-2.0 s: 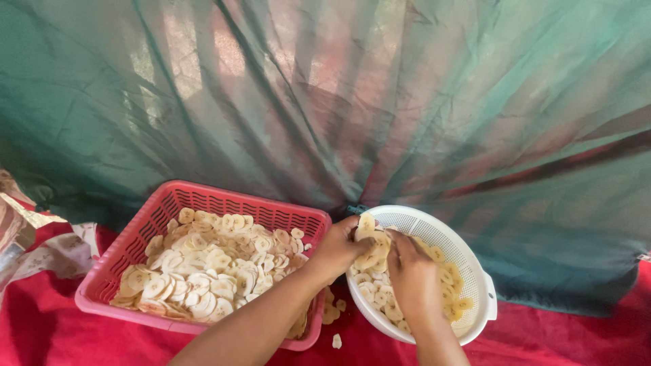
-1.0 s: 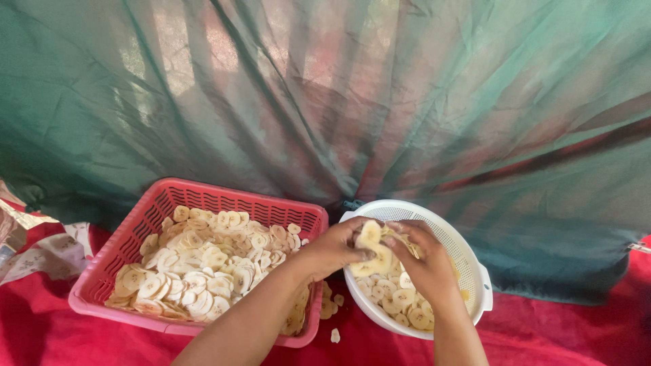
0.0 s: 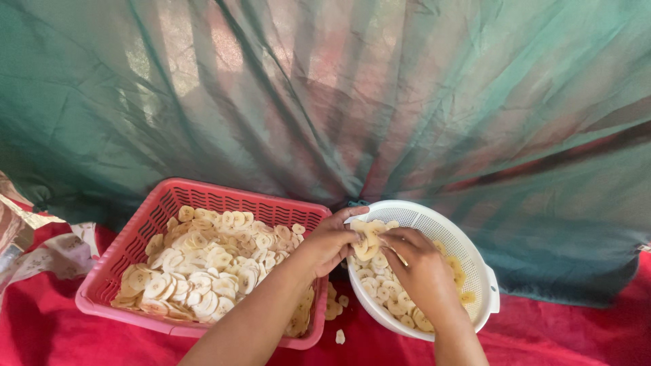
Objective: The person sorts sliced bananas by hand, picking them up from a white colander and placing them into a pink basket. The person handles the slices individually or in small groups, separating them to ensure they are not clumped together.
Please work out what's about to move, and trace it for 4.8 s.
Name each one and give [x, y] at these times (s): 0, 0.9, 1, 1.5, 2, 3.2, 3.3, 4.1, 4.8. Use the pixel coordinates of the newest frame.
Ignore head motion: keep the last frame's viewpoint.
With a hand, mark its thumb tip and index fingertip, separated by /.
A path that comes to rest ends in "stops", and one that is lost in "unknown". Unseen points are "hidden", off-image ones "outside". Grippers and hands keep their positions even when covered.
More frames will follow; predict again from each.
left hand: [359, 237]/[368, 210] [353, 226]/[365, 204] [357, 229]/[370, 209] [361, 230]/[374, 210] [355, 225]/[370, 205] [369, 237]/[370, 211] [370, 238]/[372, 212] [361, 231]/[366, 214] [364, 238]/[374, 224]
right hand: [384, 253]/[383, 239] [406, 240]/[405, 227] [375, 252]/[380, 235] [370, 257]/[378, 248] [381, 254]/[380, 239] [389, 244]/[390, 234] [391, 241]/[392, 233] [437, 224]/[436, 211] [393, 252]/[384, 241]

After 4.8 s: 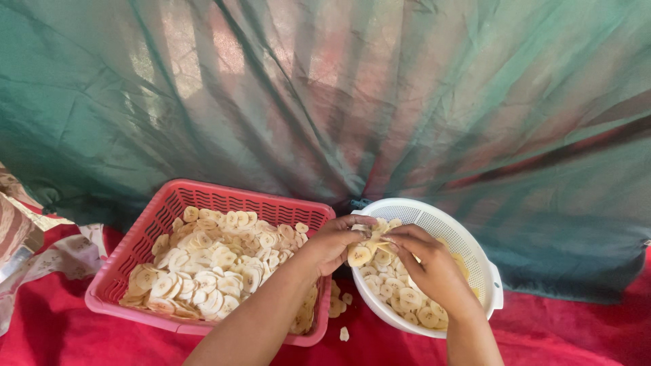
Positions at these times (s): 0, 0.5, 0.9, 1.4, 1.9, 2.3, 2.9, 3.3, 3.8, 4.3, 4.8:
clump of banana slices: [365, 247] [362, 243] [370, 246] [372, 248] [376, 252] [375, 247] [373, 246] [373, 249] [368, 252] [370, 252] [361, 225]
left hand: [365, 236]/[375, 223] [362, 227]/[368, 215] [371, 236]/[383, 231] [374, 240]/[379, 233] [382, 245]/[385, 241] [374, 237]/[383, 226] [368, 236]/[378, 223] [373, 237]/[382, 229] [370, 234]/[375, 231] [375, 238]/[379, 234] [347, 225]/[351, 192]
right hand: [394, 250]/[386, 239] [405, 243]/[402, 234] [407, 232]/[408, 222] [391, 239]/[391, 231] [411, 235]/[412, 216] [430, 228]/[425, 220] [400, 246]/[395, 231] [401, 242]/[395, 228] [413, 234]/[407, 222] [391, 243]/[388, 229] [397, 235]/[398, 227]

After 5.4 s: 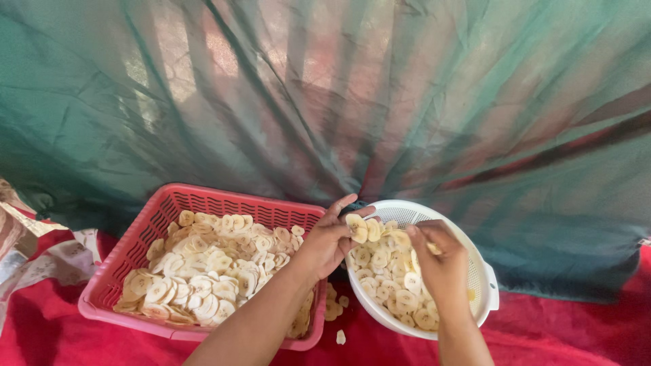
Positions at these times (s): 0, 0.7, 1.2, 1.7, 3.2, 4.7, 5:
left hand: [351, 232]/[356, 196] [351, 229]/[359, 199] [361, 235]/[364, 196] [359, 232]/[359, 191] [292, 215]/[303, 206] [349, 220]/[362, 209] [361, 238]/[369, 215]
right hand: [409, 231]/[409, 229] [392, 244]/[391, 234] [384, 246]/[388, 234] [428, 236]/[435, 223] [443, 230]/[448, 221] [381, 250]/[377, 235] [373, 248]/[375, 235]

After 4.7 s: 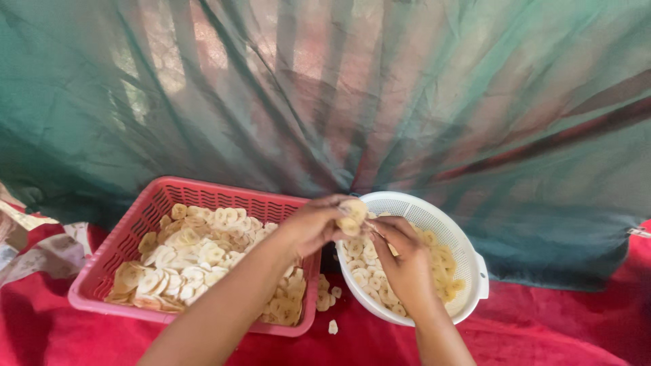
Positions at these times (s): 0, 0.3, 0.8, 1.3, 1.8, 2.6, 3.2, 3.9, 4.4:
clump of banana slices: [352, 217] [358, 218] [362, 223] [362, 227] [365, 228] [364, 229] [364, 231] stops
left hand: [345, 210]/[358, 199] [357, 227]/[365, 205] [355, 220]/[367, 207] [356, 224]/[368, 209] [359, 223]/[373, 211] [359, 232]/[372, 214] [358, 228]/[370, 212] [362, 231]/[373, 217] [359, 234]/[372, 214]
right hand: [374, 237]/[370, 222] [366, 235]/[368, 223] [400, 222]/[398, 209] [372, 235]/[372, 223] [378, 231]/[377, 223] [370, 236]/[373, 226] [421, 222]/[429, 214] [376, 236]/[378, 230] [384, 231]/[386, 226]

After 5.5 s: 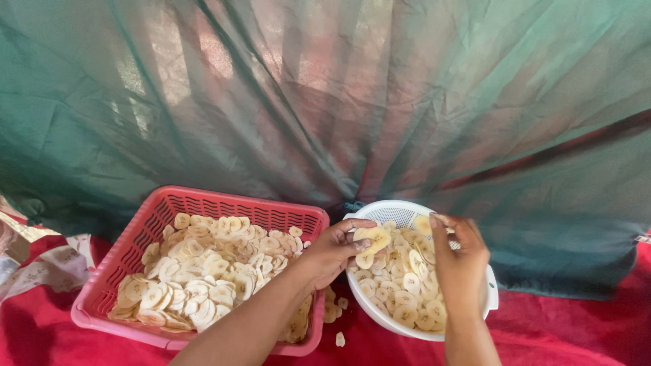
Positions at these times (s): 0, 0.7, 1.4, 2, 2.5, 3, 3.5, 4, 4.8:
left hand: [368, 243]/[376, 227] [358, 240]/[373, 222] [358, 235]/[370, 221] [362, 236]/[370, 221] [360, 231]/[366, 218] [362, 234]/[369, 220] [362, 249]/[366, 212] [365, 251]/[366, 211] [356, 237]/[366, 213]
right hand: [433, 223]/[436, 217] [387, 244]/[391, 231] [413, 227]/[410, 222] [379, 247]/[381, 236] [439, 223]/[443, 212] [398, 239]/[392, 230] [375, 257]/[371, 239] [377, 256]/[373, 239] [440, 230]/[439, 218]

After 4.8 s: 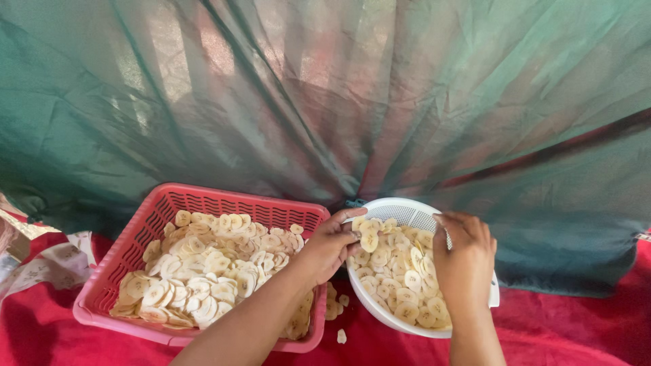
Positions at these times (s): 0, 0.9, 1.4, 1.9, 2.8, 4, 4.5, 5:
clump of banana slices: [367, 235] [366, 231] [371, 242] [369, 240] [368, 239] [381, 243] [382, 243] [374, 241]
left hand: [356, 236]/[366, 212] [357, 240]/[366, 214] [366, 246]/[375, 218] [367, 243]/[371, 220] [356, 239]/[371, 230] [371, 248]/[379, 244] [370, 244]/[379, 243] [366, 238]/[373, 235]
right hand: [439, 230]/[439, 217] [416, 226]/[419, 222] [383, 247]/[387, 236] [419, 233]/[429, 217] [411, 234]/[416, 221] [391, 243]/[390, 238] [395, 242]/[391, 238] [433, 227]/[441, 219]

